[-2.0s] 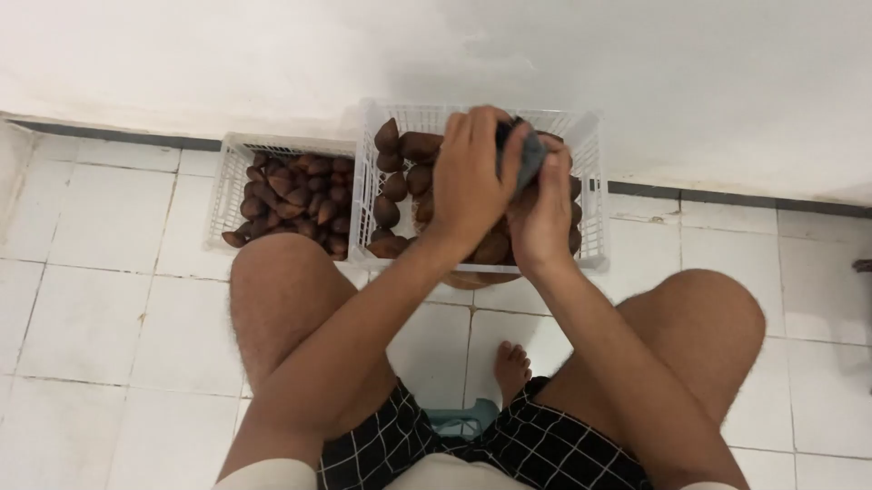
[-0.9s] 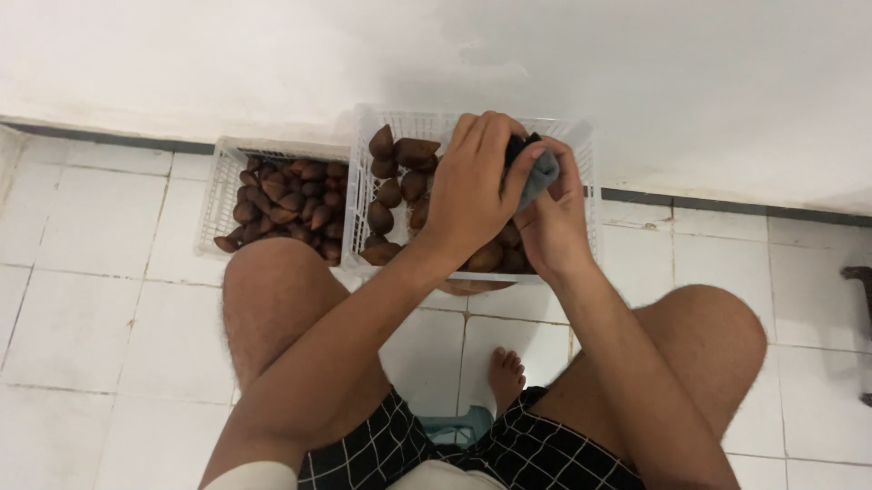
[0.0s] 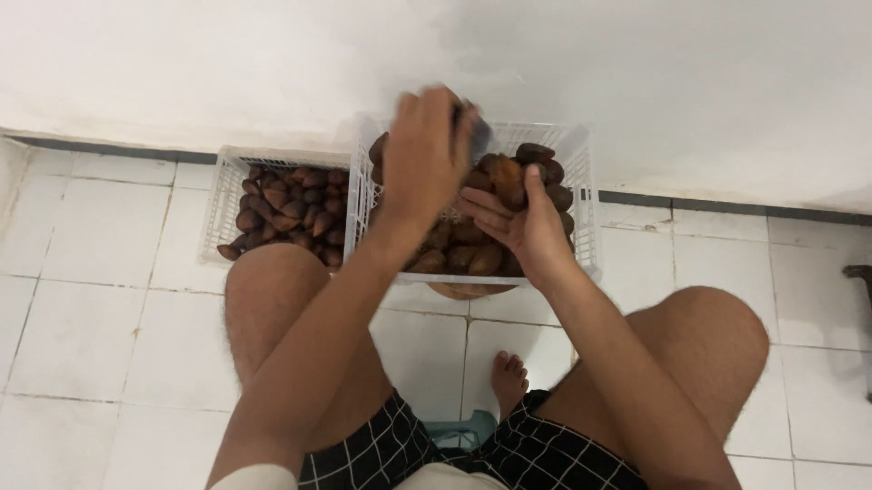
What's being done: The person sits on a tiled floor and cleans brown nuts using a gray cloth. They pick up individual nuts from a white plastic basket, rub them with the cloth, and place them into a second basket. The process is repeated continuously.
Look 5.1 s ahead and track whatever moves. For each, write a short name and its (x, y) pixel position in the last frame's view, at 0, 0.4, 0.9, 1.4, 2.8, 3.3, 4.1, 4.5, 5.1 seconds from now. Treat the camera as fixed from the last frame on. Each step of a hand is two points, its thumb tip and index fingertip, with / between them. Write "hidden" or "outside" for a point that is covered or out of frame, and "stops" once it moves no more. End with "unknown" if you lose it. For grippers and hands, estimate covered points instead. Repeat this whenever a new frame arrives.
gray cloth: (473, 132) (461, 127) (510, 174) (498, 159) (438, 126) (441, 125) (507, 173) (442, 135) (445, 136)
brown pointed salak fruit: (507, 181) (514, 189) (509, 196) (504, 203) (497, 181) (500, 197) (534, 179) (516, 169) (502, 176)
left hand: (477, 110)/(458, 119) (467, 104)/(448, 110) (519, 150)/(496, 145) (500, 132)/(484, 139) (427, 88)/(421, 100) (426, 93)/(424, 106) (511, 145)/(491, 148) (425, 94)/(428, 113) (429, 99)/(428, 117)
right hand: (534, 166)/(482, 168) (540, 167)/(497, 182) (516, 166)/(485, 181) (518, 171)/(473, 195) (509, 171)/(487, 161) (531, 163)/(492, 184) (501, 187)/(507, 157) (502, 183)/(536, 162) (514, 175)/(511, 167)

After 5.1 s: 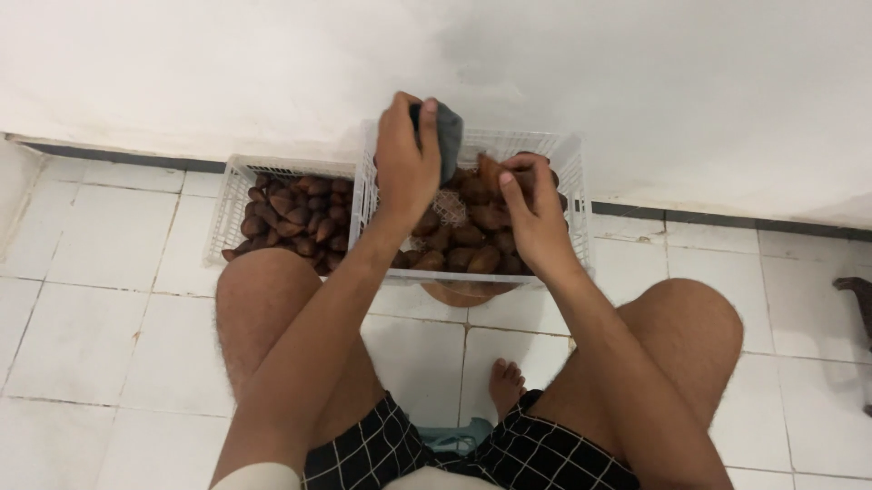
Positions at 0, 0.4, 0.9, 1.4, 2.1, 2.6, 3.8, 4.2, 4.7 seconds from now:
gray cloth: (443, 137) (448, 141) (440, 145) (466, 161) (436, 159) (434, 149) (425, 114) (463, 113) (464, 107)
brown pointed salak fruit: (496, 176) (498, 171) (495, 169) (497, 176) (478, 162) (484, 148) (457, 186) (487, 180) (511, 179)
left hand: (428, 103)/(428, 121) (438, 103)/(431, 117) (435, 107)/(429, 127) (460, 121)/(453, 138) (428, 121)/(422, 139) (422, 107)/(422, 132) (397, 73)/(411, 90) (453, 74)/(444, 85) (439, 67)/(448, 82)
right hand: (507, 174)/(505, 168) (489, 188)/(516, 143) (491, 184)/(506, 158) (491, 189)/(510, 150) (469, 175)/(497, 152) (475, 163)/(504, 117) (464, 164)/(444, 186) (506, 154)/(473, 183) (536, 163)/(506, 178)

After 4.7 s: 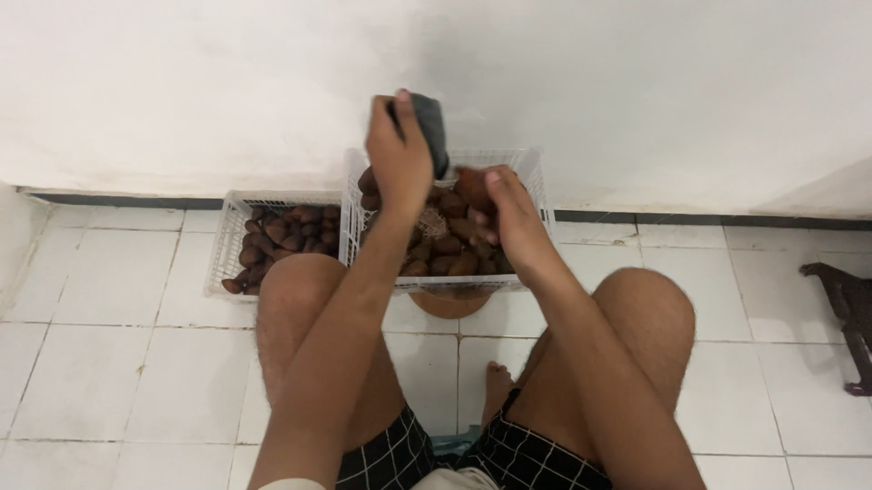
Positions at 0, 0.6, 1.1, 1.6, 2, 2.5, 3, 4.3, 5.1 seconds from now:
gray cloth: (428, 131) (469, 183) (420, 153) (383, 142) (394, 142) (447, 176) (445, 173) (420, 164) (428, 172)
brown pointed salak fruit: (474, 188) (460, 189) (449, 190) (452, 175) (458, 171) (472, 194) (470, 192) (461, 148) (447, 164)
left hand: (403, 100)/(414, 112) (466, 140)/(467, 161) (400, 121)/(409, 136) (356, 108)/(370, 126) (369, 109)/(386, 123) (438, 139)/(437, 157) (428, 134)/(438, 159) (396, 130)/(413, 145) (414, 129)/(428, 143)
right hand: (493, 173)/(471, 188) (485, 159)/(501, 160) (455, 176)/(444, 187) (458, 170)/(443, 167) (449, 178)/(459, 169) (462, 217)/(468, 181) (462, 206)/(458, 169) (456, 157)/(476, 133) (432, 172)/(456, 150)

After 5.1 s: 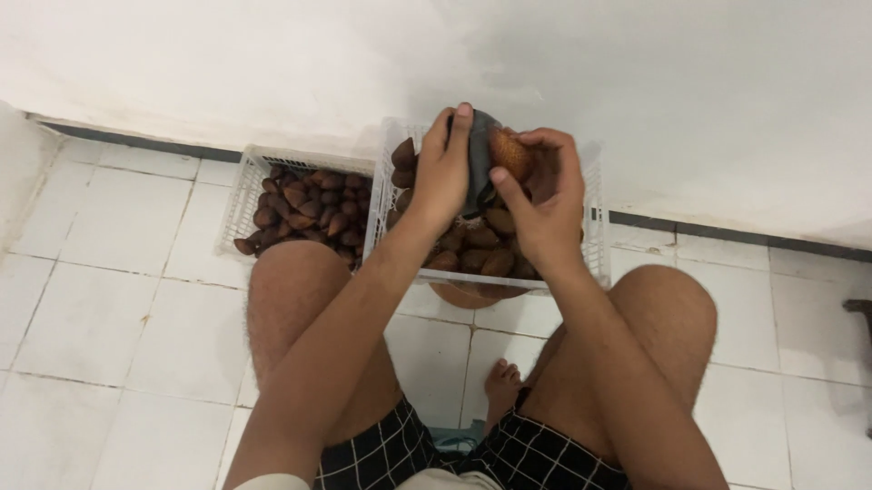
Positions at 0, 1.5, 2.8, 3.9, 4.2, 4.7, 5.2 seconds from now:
gray cloth: (478, 157) (395, 178) (92, 202) (277, 157) (417, 137) (656, 120) (636, 124)
brown pointed salak fruit: (510, 154) (433, 163) (261, 250) hidden hidden hidden hidden
left hand: (472, 105)/(480, 122) (357, 129)/(367, 143) outside/(54, 177) (224, 120)/(275, 126) (382, 180)/(382, 138) (436, 210)/(432, 197) (461, 203)/(474, 174)
right hand: (492, 162)/(522, 138) (418, 169)/(438, 144) (256, 256)/(258, 245) (261, 184)/(289, 129) (417, 139)/(428, 118) (667, 106)/(663, 106) (637, 118)/(642, 113)

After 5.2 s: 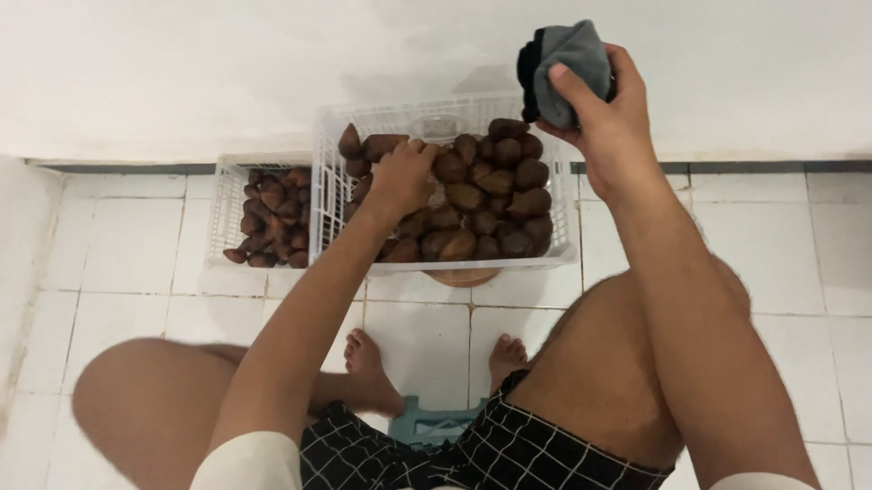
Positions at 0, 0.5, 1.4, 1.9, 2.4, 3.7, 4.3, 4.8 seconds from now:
gray cloth: (564, 73) (577, 77) (580, 73) (503, 118) (464, 149) (448, 169) (464, 157) (472, 165)
brown pointed salak fruit: (431, 152) (427, 156) (420, 150) (395, 181) (377, 171) (398, 181) (418, 187) (427, 200)
left hand: (426, 186)/(435, 153) (417, 175)/(416, 144) (426, 171)/(411, 146) (410, 194)/(380, 163) (377, 179)/(370, 156) (411, 191)/(383, 158) (413, 181)/(415, 162) (436, 217)/(423, 180)
right hand: (559, 67)/(573, 59) (566, 72)/(584, 55) (572, 73)/(602, 48) (492, 132)/(523, 85) (457, 169)/(469, 105) (435, 185)/(414, 138) (465, 171)/(459, 128) (471, 182)/(464, 144)

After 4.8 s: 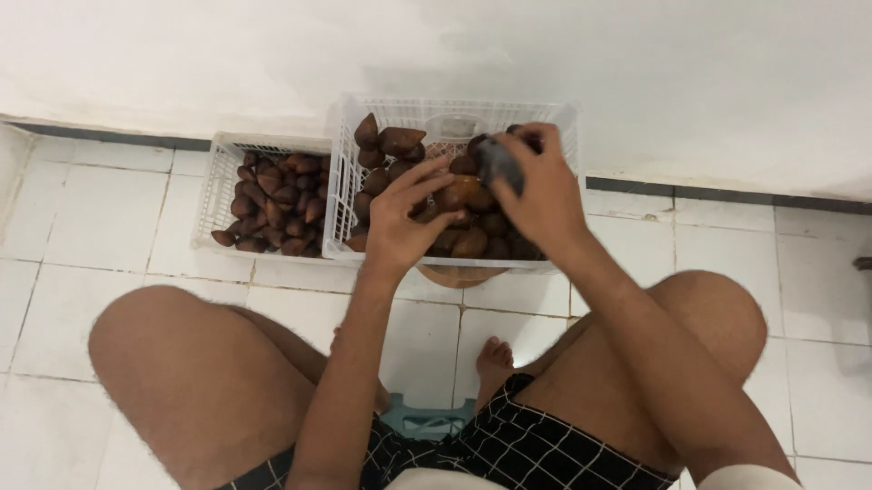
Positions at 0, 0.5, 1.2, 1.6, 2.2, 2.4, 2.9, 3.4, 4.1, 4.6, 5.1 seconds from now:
gray cloth: (500, 163) (500, 191) (517, 156) (478, 194) (454, 178) (437, 166) (419, 159) (443, 145) (422, 167) (414, 152) (472, 126)
brown pointed salak fruit: (459, 192) (463, 188) (458, 173) (464, 177) (511, 153) (493, 163) (509, 153) (478, 167) (469, 145) (440, 168) (442, 112)
left hand: (462, 210)/(455, 173) (468, 207)/(456, 167) (440, 177)/(451, 155) (458, 184)/(444, 161) (459, 183)/(437, 152) (442, 176)/(409, 143) (420, 169)/(394, 152) (439, 184)/(446, 148) (404, 191)/(413, 155) (410, 171)/(429, 121) (440, 132)/(434, 76)
right hand: (497, 180)/(494, 142) (492, 159)/(478, 151) (506, 157)/(506, 113) (463, 203)/(459, 145) (485, 166)/(522, 137) (475, 175)/(499, 139) (502, 170)/(512, 131) (489, 175)/(467, 135) (453, 170)/(481, 109) (432, 190)/(438, 140) (448, 134)/(488, 75)

